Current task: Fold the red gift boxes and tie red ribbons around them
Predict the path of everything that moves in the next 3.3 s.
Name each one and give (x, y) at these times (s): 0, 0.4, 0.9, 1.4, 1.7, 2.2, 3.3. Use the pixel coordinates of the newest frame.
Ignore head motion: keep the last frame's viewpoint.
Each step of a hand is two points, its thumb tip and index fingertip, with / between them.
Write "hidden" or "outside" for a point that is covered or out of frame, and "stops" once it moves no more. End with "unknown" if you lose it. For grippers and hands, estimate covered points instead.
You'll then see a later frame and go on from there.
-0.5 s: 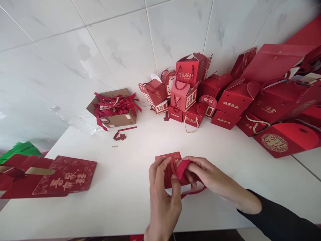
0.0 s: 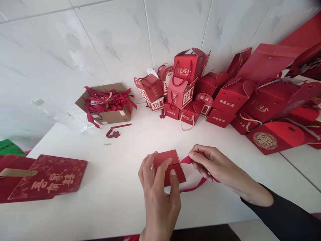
small red gift box: (169, 167) (170, 167) (170, 166) (171, 166) (170, 166) (171, 166) (161, 171)
red satin ribbon: (202, 181) (203, 182) (203, 180) (203, 181) (203, 180) (203, 180) (203, 159)
left hand: (168, 172)/(170, 161) (170, 169)/(175, 159) (171, 167)/(175, 158) (171, 167)/(174, 159) (171, 167)/(175, 159) (171, 166)/(175, 158) (148, 172)/(143, 166)
right hand: (187, 152)/(195, 166) (186, 151)/(194, 166) (188, 151)/(194, 164) (188, 150)/(192, 163) (188, 149)/(194, 162) (186, 150)/(190, 163) (159, 160)/(160, 167)

